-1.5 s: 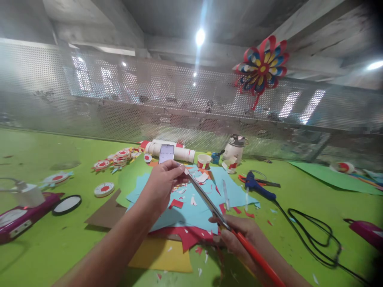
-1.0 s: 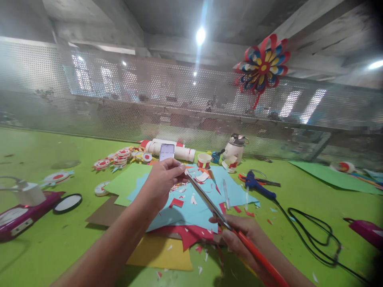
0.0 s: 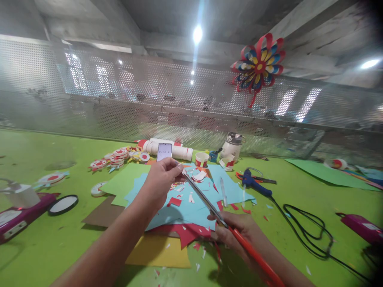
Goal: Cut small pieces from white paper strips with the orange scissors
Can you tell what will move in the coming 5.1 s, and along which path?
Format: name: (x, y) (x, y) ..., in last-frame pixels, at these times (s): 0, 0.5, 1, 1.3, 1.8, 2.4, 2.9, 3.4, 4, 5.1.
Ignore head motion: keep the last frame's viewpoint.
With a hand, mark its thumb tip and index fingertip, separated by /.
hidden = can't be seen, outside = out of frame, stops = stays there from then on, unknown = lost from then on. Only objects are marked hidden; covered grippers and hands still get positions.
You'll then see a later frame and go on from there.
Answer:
right hand: (215, 227)/(209, 229) (213, 232)/(210, 231) (216, 223)/(206, 220) (216, 222)/(206, 219) (215, 222)/(205, 217) (216, 222)/(207, 219) (215, 223)/(206, 221) (220, 226)/(208, 223) (218, 226)/(208, 224) (216, 230)/(208, 226)

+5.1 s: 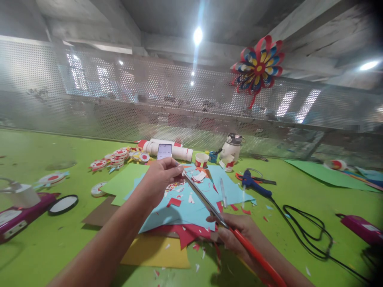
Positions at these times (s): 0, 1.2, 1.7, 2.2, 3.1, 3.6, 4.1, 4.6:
right hand: (216, 230)/(208, 227) (216, 223)/(207, 217) stops

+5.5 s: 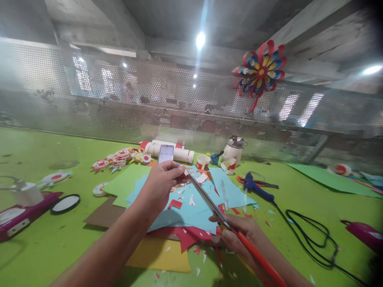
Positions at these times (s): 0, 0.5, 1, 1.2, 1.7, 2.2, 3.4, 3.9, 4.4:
orange scissors: (227, 225) (227, 225) (228, 226) (226, 224) (223, 238) (224, 219) (226, 221) stops
right hand: (220, 231)/(210, 229) (220, 230)/(215, 237) (219, 232)/(211, 227) (218, 230)/(211, 226) (217, 250)/(215, 259) (218, 228)/(211, 219) (220, 227)/(209, 223) stops

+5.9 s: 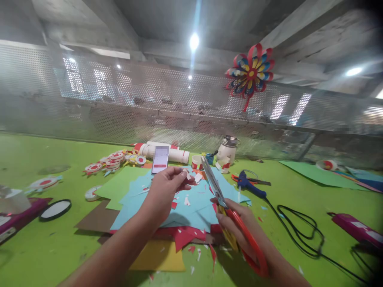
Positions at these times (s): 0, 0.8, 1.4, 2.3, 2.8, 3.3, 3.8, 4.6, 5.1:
orange scissors: (223, 203) (252, 202) (256, 203) (226, 210) (226, 213) (229, 223) (242, 225) stops
small white paper piece: (187, 174) (217, 213) (218, 216) (194, 188) (167, 169) (172, 171) (180, 180) (189, 185) (191, 184)
left hand: (191, 172)/(190, 176) (221, 212)/(224, 195) (216, 209)/(221, 212) (195, 185)/(194, 186) (168, 167)/(166, 166) (174, 171)/(173, 171) (181, 179)/(181, 180) (193, 187)/(191, 189) (194, 185)/(194, 187)
right hand: (216, 211)/(213, 211) (226, 209)/(222, 193) (227, 205)/(225, 192) (211, 203)/(212, 199) (222, 209)/(223, 202) (220, 211)/(217, 199) (187, 201)/(187, 195) (190, 182)/(189, 181) (188, 181)/(188, 180)

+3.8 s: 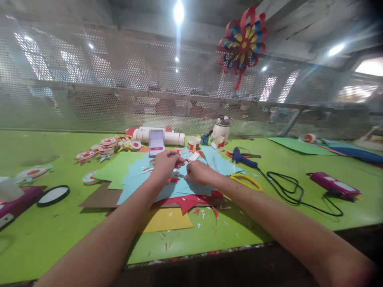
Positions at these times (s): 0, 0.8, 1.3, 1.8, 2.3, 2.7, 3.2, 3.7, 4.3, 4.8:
small white paper piece: (179, 156) (188, 159) (190, 159) (187, 158) (191, 160) (193, 160) (193, 158) (192, 157) (194, 157) (202, 156)
left hand: (180, 155)/(180, 155) (192, 161)/(191, 163) (193, 159)/(194, 161) (188, 157)/(189, 160) (195, 159)/(196, 162) (194, 159)/(197, 160) (194, 159)/(195, 160) (192, 157)/(194, 158) (194, 155)/(194, 156) (205, 157)/(200, 154)
right hand: (186, 176)/(186, 172) (188, 158)/(187, 157) (187, 157)/(186, 157) (189, 153)/(188, 152) (189, 153)/(188, 153) (190, 153)/(189, 152) (193, 156)/(193, 155) (192, 151)/(194, 156) (194, 151)/(196, 155) (201, 153)/(202, 154)

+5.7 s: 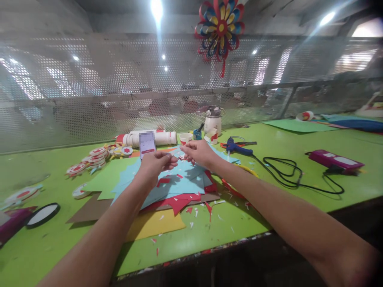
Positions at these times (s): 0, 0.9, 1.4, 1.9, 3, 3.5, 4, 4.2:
small white paper piece: (174, 157) (174, 160) (180, 161) (182, 159) (182, 159) (183, 157) (186, 152) (187, 152)
left hand: (175, 156)/(173, 158) (178, 161)/(175, 163) (184, 164)/(184, 166) (184, 163)/(182, 163) (182, 159)/(185, 163) (184, 158)/(186, 162) (186, 154)/(190, 161) (189, 156)/(190, 163)
right hand: (178, 155)/(178, 157) (181, 170)/(180, 167) (180, 165)/(182, 166) (183, 162)/(180, 161) (184, 157)/(183, 159) (185, 156)/(185, 157) (188, 152)/(188, 152) (189, 151)/(189, 152)

